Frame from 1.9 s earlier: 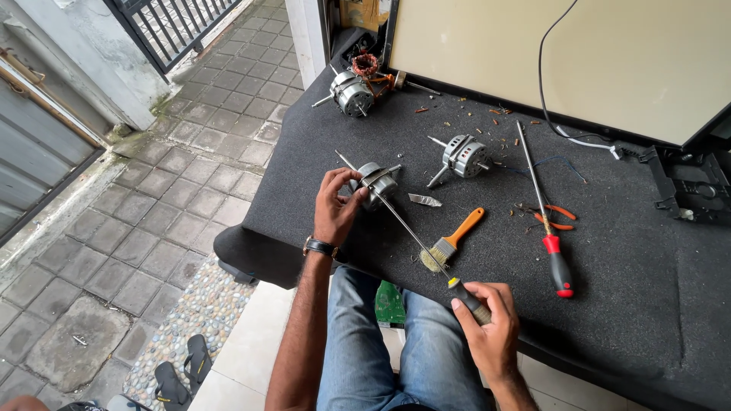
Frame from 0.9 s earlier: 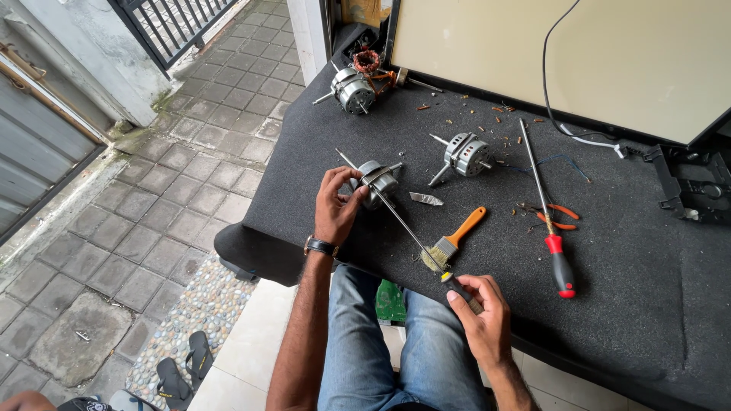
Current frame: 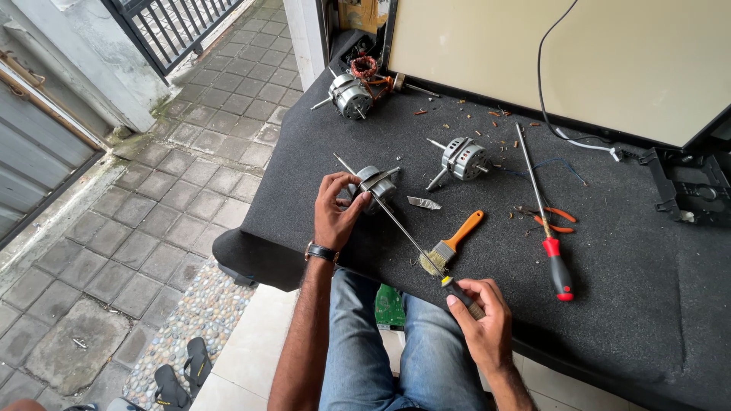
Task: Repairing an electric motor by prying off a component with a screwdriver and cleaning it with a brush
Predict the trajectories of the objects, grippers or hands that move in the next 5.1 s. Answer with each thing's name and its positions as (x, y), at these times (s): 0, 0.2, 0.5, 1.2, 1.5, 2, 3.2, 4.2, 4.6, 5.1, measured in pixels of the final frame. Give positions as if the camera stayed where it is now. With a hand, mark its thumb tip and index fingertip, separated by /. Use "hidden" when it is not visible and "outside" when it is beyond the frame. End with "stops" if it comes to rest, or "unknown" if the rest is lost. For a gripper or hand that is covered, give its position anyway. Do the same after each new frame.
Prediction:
right hand: (453, 298)/(457, 287) (454, 298)/(457, 288) (455, 298)/(455, 291) (454, 298)/(455, 290) (454, 297)/(455, 290) (461, 295)/(463, 283) (457, 298)/(456, 292) (452, 300)/(447, 304) (450, 295)/(436, 302) (453, 311)/(460, 289)

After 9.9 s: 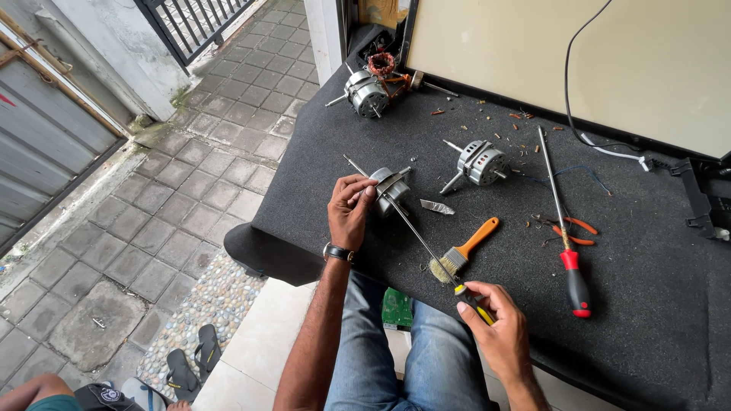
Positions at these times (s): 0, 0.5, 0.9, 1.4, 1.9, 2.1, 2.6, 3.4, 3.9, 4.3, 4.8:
yellow and black screwdriver: (442, 266) (443, 266) (442, 266) (443, 262) (441, 258) (449, 253) (457, 247) (443, 270) (441, 272) (437, 284) (436, 279)
right hand: (462, 306)/(465, 288) (464, 304)/(466, 287) (464, 304)/(464, 286) (471, 295)/(464, 286) (468, 291)/(462, 284) (475, 285)/(479, 267) (483, 272)/(488, 257) (466, 287)/(448, 296) (456, 293)/(451, 297) (455, 297)/(438, 307) (454, 284)/(438, 294)

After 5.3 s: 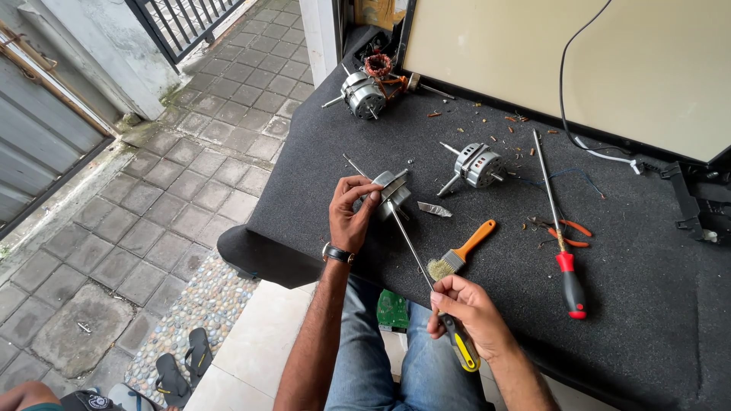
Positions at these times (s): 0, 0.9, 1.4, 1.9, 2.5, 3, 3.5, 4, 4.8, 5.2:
yellow and black screwdriver: (431, 285) (423, 287) (435, 319) (437, 298) (439, 273) (437, 268) (439, 267) (439, 269) (450, 269) (442, 273)
right hand: (432, 296)/(435, 296) (423, 284)/(420, 293) (433, 326)/(421, 326) unknown

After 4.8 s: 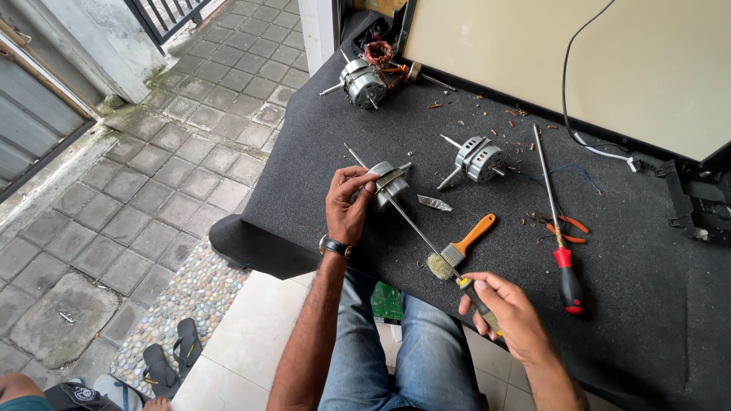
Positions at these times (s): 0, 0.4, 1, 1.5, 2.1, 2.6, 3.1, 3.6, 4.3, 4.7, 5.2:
yellow and black screwdriver: (449, 264) (440, 267) (438, 271) (433, 271) (435, 280) (430, 282) (425, 283) (422, 288) (411, 288) (414, 286) (435, 309)
right hand: (477, 283)/(461, 281) (463, 290)/(453, 300) (450, 299)/(448, 298) (441, 300)/(438, 297) (455, 293)/(436, 301) (447, 294)/(432, 299) (438, 294)/(425, 299) (434, 295)/(421, 299) (414, 295)/(410, 301) (409, 286)/(412, 292) (433, 304)/(428, 303)

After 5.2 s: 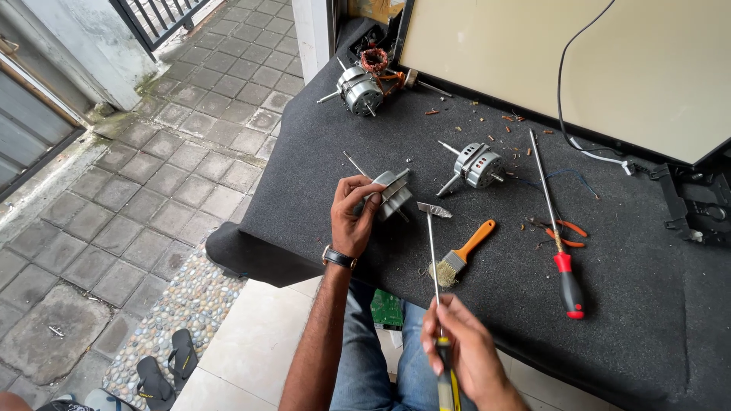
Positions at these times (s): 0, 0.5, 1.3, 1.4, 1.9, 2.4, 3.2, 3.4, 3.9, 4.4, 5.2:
yellow and black screwdriver: (440, 316) (438, 297) (436, 266) (436, 266) (437, 266) (450, 264) (443, 267) (442, 267) (443, 274) (433, 279) (431, 281)

